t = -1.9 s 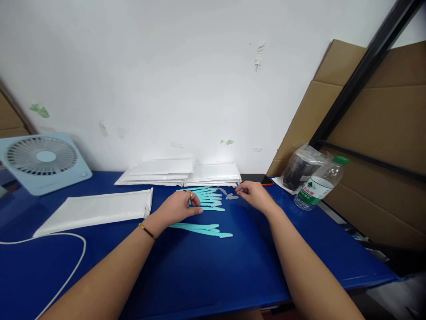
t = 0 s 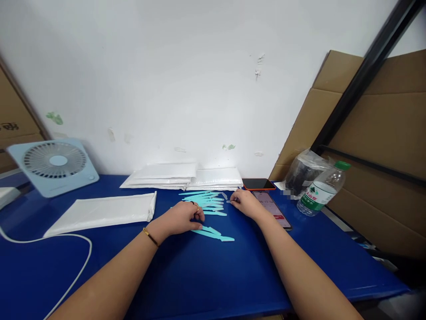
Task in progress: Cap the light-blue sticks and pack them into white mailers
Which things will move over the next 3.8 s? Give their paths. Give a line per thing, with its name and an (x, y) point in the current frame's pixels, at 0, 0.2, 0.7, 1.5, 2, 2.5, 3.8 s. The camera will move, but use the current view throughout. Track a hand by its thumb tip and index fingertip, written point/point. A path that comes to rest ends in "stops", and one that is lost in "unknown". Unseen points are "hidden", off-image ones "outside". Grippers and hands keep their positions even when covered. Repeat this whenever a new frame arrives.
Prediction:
light-blue stick: (205, 228) (205, 222) (205, 204) (207, 203) hidden hidden hidden
light-blue stick: (212, 235) (212, 235) (212, 235) (212, 235) (212, 235) (205, 200) hidden
clear plastic cap: (229, 202) (229, 200) (221, 203) (219, 202) hidden hidden hidden
left hand: (203, 225)/(202, 222) (203, 220)/(200, 221) (202, 205)/(199, 207) (203, 205)/(201, 207) (210, 235)/(208, 233) (207, 206)/(199, 212) (205, 213)/(202, 196)
right hand: (234, 202)/(231, 203) (233, 202)/(232, 202) (225, 202)/(222, 202) (224, 198)/(221, 198) (231, 200)/(228, 200) (238, 201)/(238, 201) (213, 219)/(213, 191)

